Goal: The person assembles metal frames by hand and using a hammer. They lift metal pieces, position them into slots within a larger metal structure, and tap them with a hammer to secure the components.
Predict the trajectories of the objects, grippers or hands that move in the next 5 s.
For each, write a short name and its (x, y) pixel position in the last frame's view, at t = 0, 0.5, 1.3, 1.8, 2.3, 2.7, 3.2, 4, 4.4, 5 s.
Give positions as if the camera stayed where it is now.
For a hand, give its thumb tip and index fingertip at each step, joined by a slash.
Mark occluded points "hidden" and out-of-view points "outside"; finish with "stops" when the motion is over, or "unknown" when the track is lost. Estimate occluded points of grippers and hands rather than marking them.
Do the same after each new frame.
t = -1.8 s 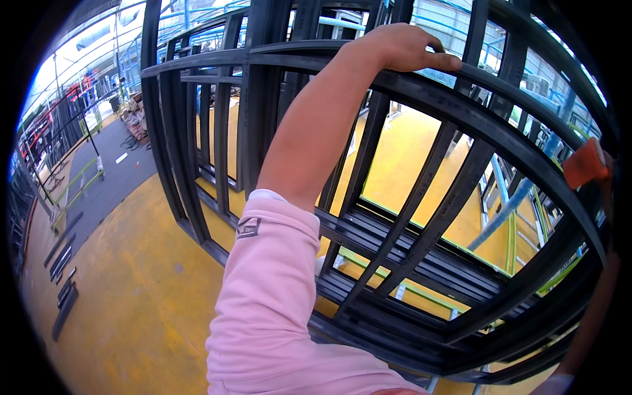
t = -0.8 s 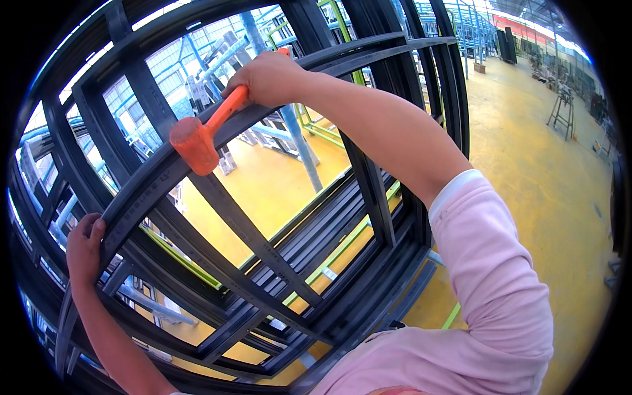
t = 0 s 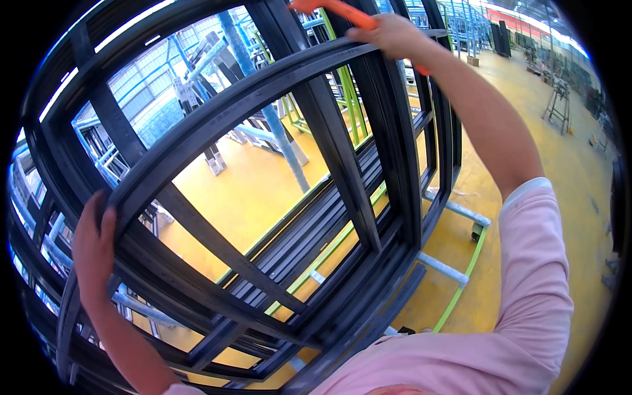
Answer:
orange mallet: (354, 16) (388, 10) (404, 32) (395, 33) (401, 28) (407, 66) (392, 24) (277, 24) (73, 222) (52, 291)
long black metal strip: (148, 160) (244, 86) (251, 81) (250, 85) (251, 85) (250, 86) (250, 90) (191, 128) (169, 152) (105, 213)
left hand: (106, 207)/(97, 199) (267, 75)/(243, 80) (260, 79)/(240, 88) (262, 82)/(239, 86) (263, 78)/(238, 85) (263, 81)/(237, 86) (261, 107)/(240, 97) (266, 101)/(241, 95) (260, 81)/(251, 73) (129, 217)/(101, 205)
right hand: (350, 38)/(367, 38) (392, 13)/(402, 14) (413, 56)/(411, 42) (414, 45)/(409, 32) (417, 44)/(413, 32) (401, 78)/(407, 79) (404, 30)/(394, 21) (314, 24)/(289, 14) (92, 204)/(78, 202) (54, 280)/(48, 279)

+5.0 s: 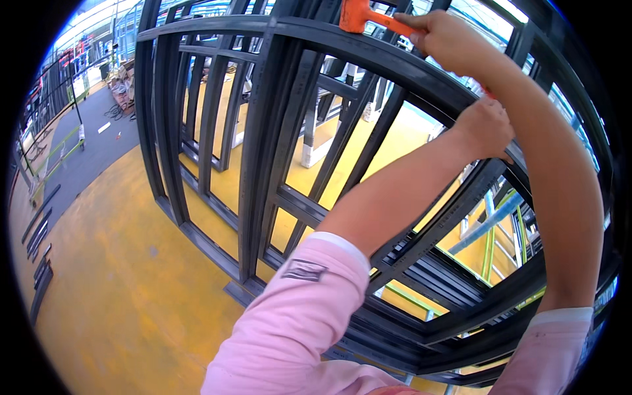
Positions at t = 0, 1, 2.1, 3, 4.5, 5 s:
orange mallet: (390, 23) (511, 318) outside (479, 357) (428, 370) (417, 378)
long black metal strip: (462, 94) hidden hidden (520, 136) stops
long black metal strip: (351, 362) (351, 362) (347, 363) (440, 278) (530, 183) (535, 177)
left hand: (509, 153)/(514, 120) (373, 255)/(380, 252) (341, 364)/(349, 351) (465, 327)/(470, 301) (525, 165)/(527, 162) (528, 156)/(530, 149)
right hand: (418, 35)/(402, 18) (491, 317)/(493, 306) outside (470, 360)/(478, 356) (421, 370)/(422, 369) (410, 376)/(409, 376)

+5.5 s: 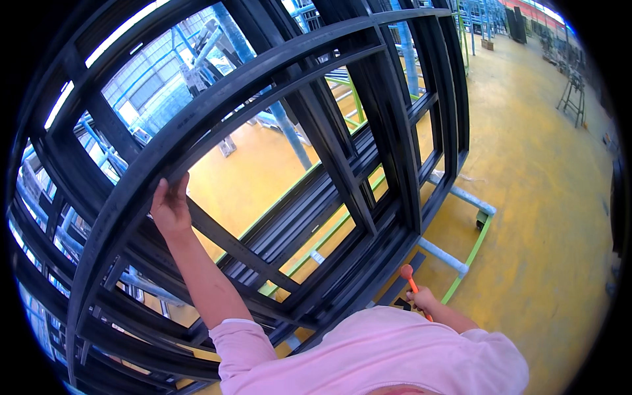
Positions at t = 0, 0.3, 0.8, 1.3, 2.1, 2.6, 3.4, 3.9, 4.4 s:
orange mallet: (412, 283) (420, 286) (388, 193) (352, 57) (369, 42) (345, 53) (213, 175) (213, 177) (134, 342)
long black metal strip: (188, 160) (174, 156) (175, 153) (175, 155) (178, 162) (170, 157) (161, 161) (124, 210) (118, 225)
left hand: (162, 180)/(160, 171) (152, 170)/(151, 162) (132, 146)/(150, 149) (135, 150)/(147, 164) (154, 163)/(144, 175) (136, 151)/(146, 155) (131, 157)/(144, 164) (109, 226)/(99, 209) (116, 211)/(110, 195)
right hand: (407, 294)/(408, 293) (415, 297)/(414, 297) (382, 189)/(382, 194) (344, 53)/(348, 51) (369, 42)/(384, 35) (343, 53)/(347, 52) (205, 179)/(204, 171) (206, 175)/(209, 185) (135, 334)/(130, 329)

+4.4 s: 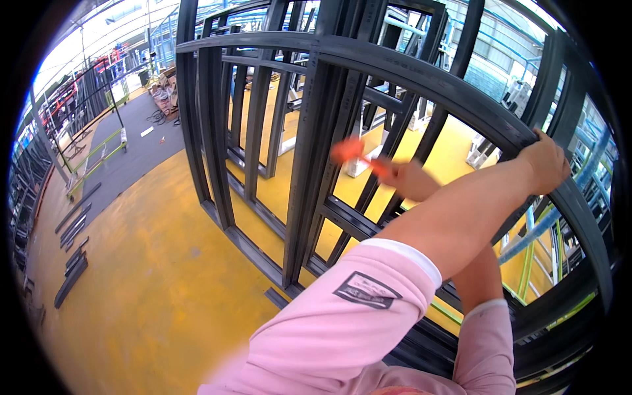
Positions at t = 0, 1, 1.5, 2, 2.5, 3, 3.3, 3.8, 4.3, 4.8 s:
orange mallet: (373, 165) (378, 96) (378, 230) outside outside outside outside outside (545, 344) (599, 161)
long black metal strip: (496, 130) (508, 139) (527, 157) hidden hidden hidden (574, 224) (574, 224) hidden hidden
long black metal strip: (278, 299) (278, 299) (278, 299) (278, 299) (357, 357) (468, 371) (498, 278) (444, 227) (471, 163) (493, 64)
left hand: (563, 184)/(568, 169) (563, 187)/(572, 173) (558, 188)/(570, 174) (349, 341)/(352, 339) (340, 351)/(348, 344) (402, 356)/(412, 346) (461, 335)/(471, 308) (494, 215)/(516, 207) unknown
right hand: (395, 174)/(390, 158) (382, 115)/(379, 96) (378, 243)/(376, 229) outside outside outside outside outside (521, 338)/(529, 325) (586, 179)/(564, 176)

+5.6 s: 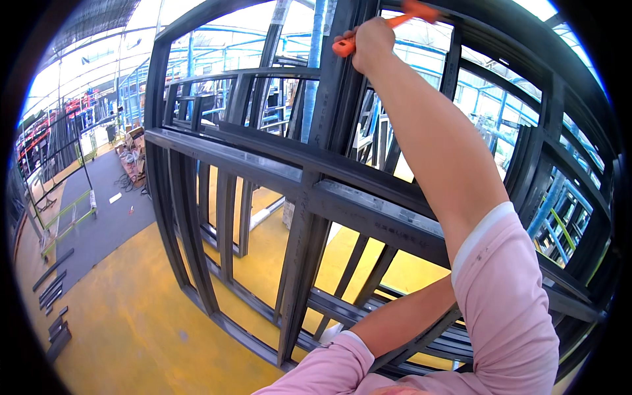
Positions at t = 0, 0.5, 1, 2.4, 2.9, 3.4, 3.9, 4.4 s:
orange mallet: (392, 22) (407, 19) hidden hidden (601, 277) (608, 245) (598, 290) (578, 342)
long black metal strip: (420, 197) (453, 221) (531, 250) (579, 234) (564, 148) (573, 137) hidden hidden
left hand: (510, 264)/(508, 241) (505, 255)/(504, 240) (503, 215)/(512, 208) (586, 189)/(581, 190) (596, 140)/(589, 153) (607, 157)/(601, 155) (592, 94)/(582, 83) unknown
right hand: (376, 21)/(366, 26) (384, 25)/(381, 32) unknown

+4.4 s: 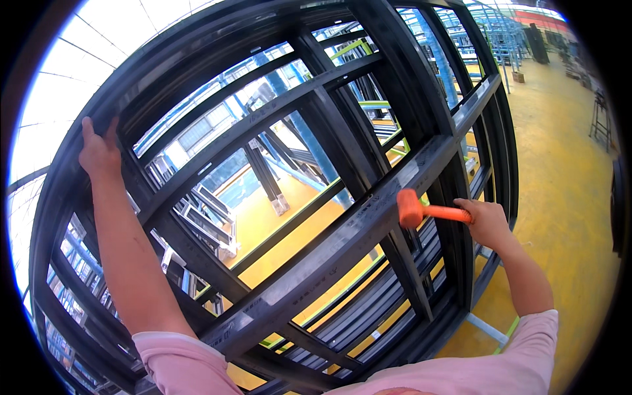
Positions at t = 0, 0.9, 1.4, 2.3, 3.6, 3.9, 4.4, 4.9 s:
orange mallet: (437, 211) (383, 18) (385, 64) (402, 112) hidden hidden hidden outside
long black metal strip: (133, 84) (127, 88) (137, 97) (138, 94) (102, 128) (83, 142) (79, 149) (90, 127)
left hand: (84, 125)/(92, 122) (83, 114)/(93, 126) (84, 129)/(94, 121) (88, 132)/(99, 124) (60, 144)/(76, 124) (48, 179)/(58, 163) (47, 172)/(60, 151) (54, 163)/(72, 162)
right hand: (463, 219)/(456, 202) (397, 32)/(410, 31) (382, 82)/(388, 93) (395, 124)/(396, 138) unknown

